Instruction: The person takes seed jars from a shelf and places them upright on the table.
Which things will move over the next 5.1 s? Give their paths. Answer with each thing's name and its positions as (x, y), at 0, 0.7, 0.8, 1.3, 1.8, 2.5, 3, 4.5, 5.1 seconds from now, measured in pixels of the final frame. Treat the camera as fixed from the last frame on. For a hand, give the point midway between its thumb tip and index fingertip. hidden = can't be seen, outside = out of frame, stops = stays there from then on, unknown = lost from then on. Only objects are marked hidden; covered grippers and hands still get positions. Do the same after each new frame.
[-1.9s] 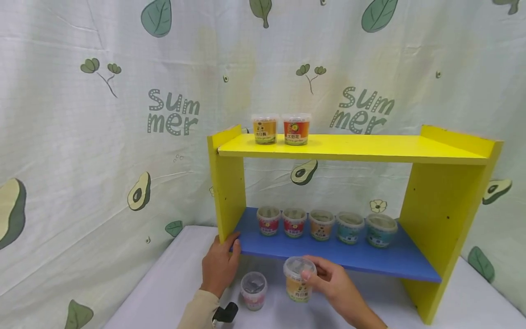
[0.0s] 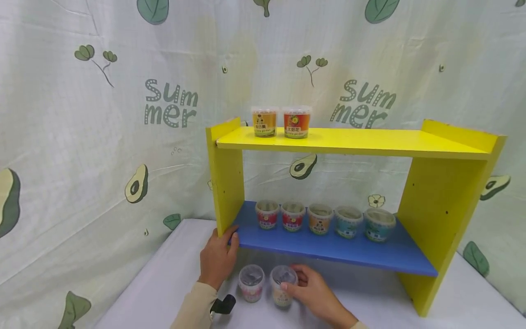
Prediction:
right hand: (288, 279) (286, 282) (286, 282) (288, 284) (288, 285) (292, 285) (304, 285) (327, 229) (337, 134)

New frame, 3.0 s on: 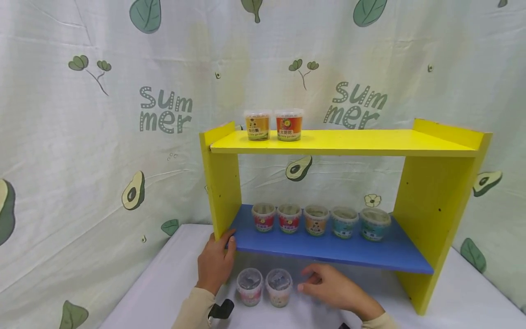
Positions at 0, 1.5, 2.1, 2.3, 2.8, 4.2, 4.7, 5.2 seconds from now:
red-label seed jar: (288, 125) (288, 125) (288, 125) (288, 125) (288, 125) (291, 126) (298, 118) (300, 116)
right hand: (302, 286) (321, 230) (327, 135) (317, 119) (306, 111) (288, 109) (295, 102) (297, 100)

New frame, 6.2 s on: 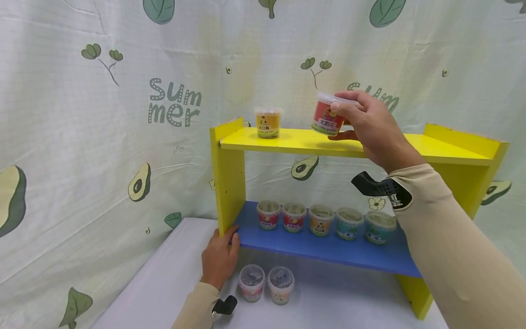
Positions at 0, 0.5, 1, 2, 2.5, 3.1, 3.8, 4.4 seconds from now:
red-label seed jar: (330, 114) (340, 119) (357, 127) (343, 211) (334, 240) (317, 259) (324, 270) (324, 276)
right hand: (335, 97) (349, 101) (370, 115) (352, 195) (343, 226) (323, 250) (328, 262) (328, 271)

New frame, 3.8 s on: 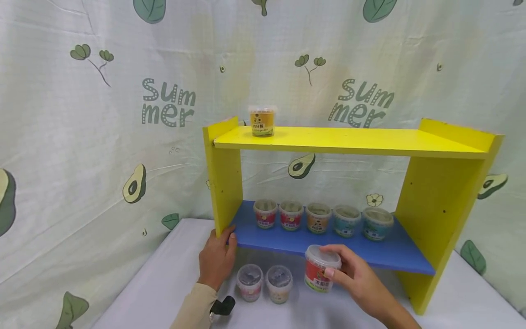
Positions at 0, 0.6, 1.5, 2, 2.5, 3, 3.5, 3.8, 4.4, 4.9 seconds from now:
red-label seed jar: (321, 269) (321, 274) (313, 294) (313, 291) (311, 289) (310, 287) (308, 288) stops
right hand: (325, 261) (326, 269) (317, 288) (316, 287) (315, 287) (315, 287) (314, 291) (313, 292) (316, 286) (321, 282)

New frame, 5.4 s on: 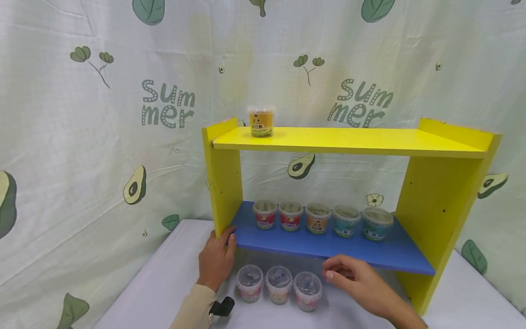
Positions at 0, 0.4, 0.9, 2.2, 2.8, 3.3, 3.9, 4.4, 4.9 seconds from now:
right hand: (328, 274) (328, 269) (339, 225) (302, 115) (277, 101) (266, 98) (260, 103) (258, 109) (261, 106)

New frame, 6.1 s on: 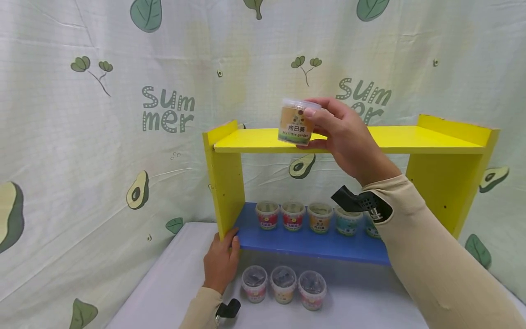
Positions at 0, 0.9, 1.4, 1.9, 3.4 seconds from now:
yellow-label seed jar: (298, 122) (322, 183) (337, 224) (342, 244) (357, 280)
right hand: (306, 107) (332, 170) (346, 212) (351, 234) (369, 278)

